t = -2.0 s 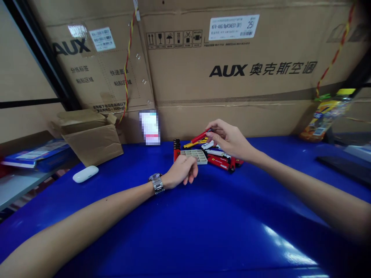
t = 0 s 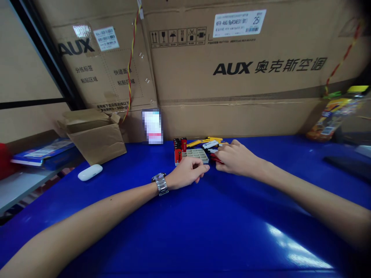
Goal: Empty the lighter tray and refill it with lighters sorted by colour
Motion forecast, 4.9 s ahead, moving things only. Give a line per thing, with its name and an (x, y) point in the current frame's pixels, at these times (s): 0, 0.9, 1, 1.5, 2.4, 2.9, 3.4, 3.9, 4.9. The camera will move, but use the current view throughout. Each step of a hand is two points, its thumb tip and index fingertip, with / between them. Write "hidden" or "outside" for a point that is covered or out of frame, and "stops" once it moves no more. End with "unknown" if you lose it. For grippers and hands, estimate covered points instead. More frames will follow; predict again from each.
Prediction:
red lighter: (216, 158) (194, 160) (193, 162) (191, 161) (194, 166) (194, 170) (207, 146) (185, 148) (185, 146)
left hand: (211, 166)/(202, 177) (199, 146)/(199, 163) (197, 147)/(193, 167) (192, 150)/(189, 164) (193, 156)/(195, 178) (197, 158)/(195, 181) (198, 161)/(199, 177) (208, 173)/(201, 183) (208, 173)/(200, 182)
right hand: (219, 161)/(221, 161) (210, 154)/(216, 165) (210, 155)/(218, 166) (209, 159)/(220, 168) (205, 170)/(193, 157) (206, 171)/(190, 164) (213, 141)/(212, 140) (184, 143)/(184, 141) (212, 154)/(215, 153)

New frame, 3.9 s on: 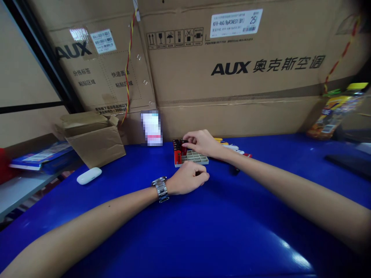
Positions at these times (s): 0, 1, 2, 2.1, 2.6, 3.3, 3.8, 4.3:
red lighter: hidden hidden (200, 156) (197, 153) (191, 164) (191, 164) (194, 170) (198, 177)
left hand: (207, 175)/(200, 185) (208, 175)/(200, 184) (204, 156)/(208, 153) (201, 154)/(205, 154) (191, 153)/(190, 169) (191, 154)/(189, 169) (194, 159)/(193, 179) (199, 163)/(200, 183)
right hand: (183, 144)/(183, 142) (212, 154)/(214, 154) (203, 162)/(199, 160) (205, 156)/(203, 155) (216, 158)/(211, 159) (213, 160)/(210, 163) (207, 164)/(199, 156) (212, 165)/(201, 174)

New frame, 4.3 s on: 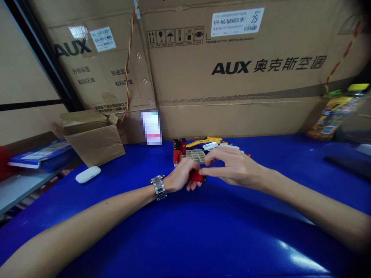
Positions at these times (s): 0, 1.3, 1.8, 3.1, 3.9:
red lighter: (197, 177) (183, 149) stops
red lighter: (229, 166) (229, 166) (214, 162) (193, 165) (193, 165)
left hand: (198, 163)/(199, 183) (207, 182)/(198, 189) (207, 167)/(202, 183) (193, 152)/(191, 173) (193, 153)/(192, 175)
right hand: (212, 165)/(200, 174) (208, 151)/(200, 150) (219, 167)/(214, 164) (205, 161)/(203, 163) (205, 165)/(202, 164)

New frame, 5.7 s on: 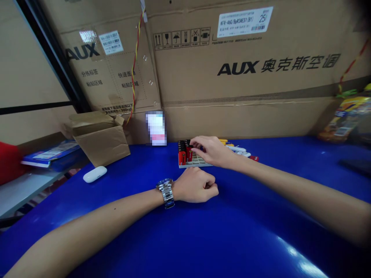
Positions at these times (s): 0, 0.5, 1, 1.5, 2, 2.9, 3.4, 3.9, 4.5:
red lighter: (254, 159) (254, 159) (231, 159) (205, 159) (204, 169) (205, 173) (205, 173) (207, 173) (220, 144)
left hand: (213, 187)/(202, 192) (214, 188)/(203, 193) (215, 176)/(205, 185) (210, 158)/(211, 160) (216, 166)/(199, 178) (212, 174)/(198, 179) (209, 177)/(198, 179) (211, 178)/(203, 181) (215, 185)/(208, 185)
right hand: (194, 149)/(191, 148) (234, 153)/(229, 151) unknown

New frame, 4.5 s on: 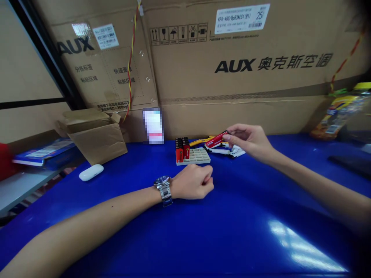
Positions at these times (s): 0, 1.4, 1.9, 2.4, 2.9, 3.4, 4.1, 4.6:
red lighter: (216, 141) (187, 153) stops
yellow lighter: (196, 142) (196, 142) (193, 142) (207, 138) (197, 153) (198, 163) stops
left hand: (211, 180)/(204, 181) (212, 185)/(204, 188) (213, 185)/(204, 187) (208, 158)/(205, 158) (202, 154)/(200, 154) (206, 165)/(196, 171) (207, 165)/(195, 172) (207, 166)/(198, 171)
right hand: (222, 139)/(224, 137) (191, 140)/(188, 135) (198, 143)/(193, 142) (209, 145)/(207, 131) (207, 163)/(204, 153) (208, 167)/(205, 169) stops

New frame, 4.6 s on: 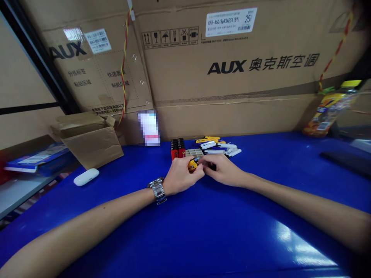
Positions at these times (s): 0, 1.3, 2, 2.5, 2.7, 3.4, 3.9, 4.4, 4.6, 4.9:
yellow lighter: (193, 164) (187, 143) stops
yellow lighter: (202, 141) (202, 141) (202, 141) (201, 140) (203, 140) (193, 156) (190, 161) stops
left hand: (201, 167)/(193, 172) (205, 176)/(202, 181) (206, 177)/(202, 182) (206, 177)/(202, 182) (206, 177)/(202, 182) (199, 155)/(198, 157) (200, 155)/(192, 170) (201, 163)/(193, 171) stops
right hand: (203, 166)/(199, 169) (190, 138)/(188, 139) (197, 132)/(196, 136) (202, 141)/(202, 141) (204, 140)/(202, 141) (197, 162)/(197, 159) (200, 161)/(201, 159) (201, 162)/(200, 161) stops

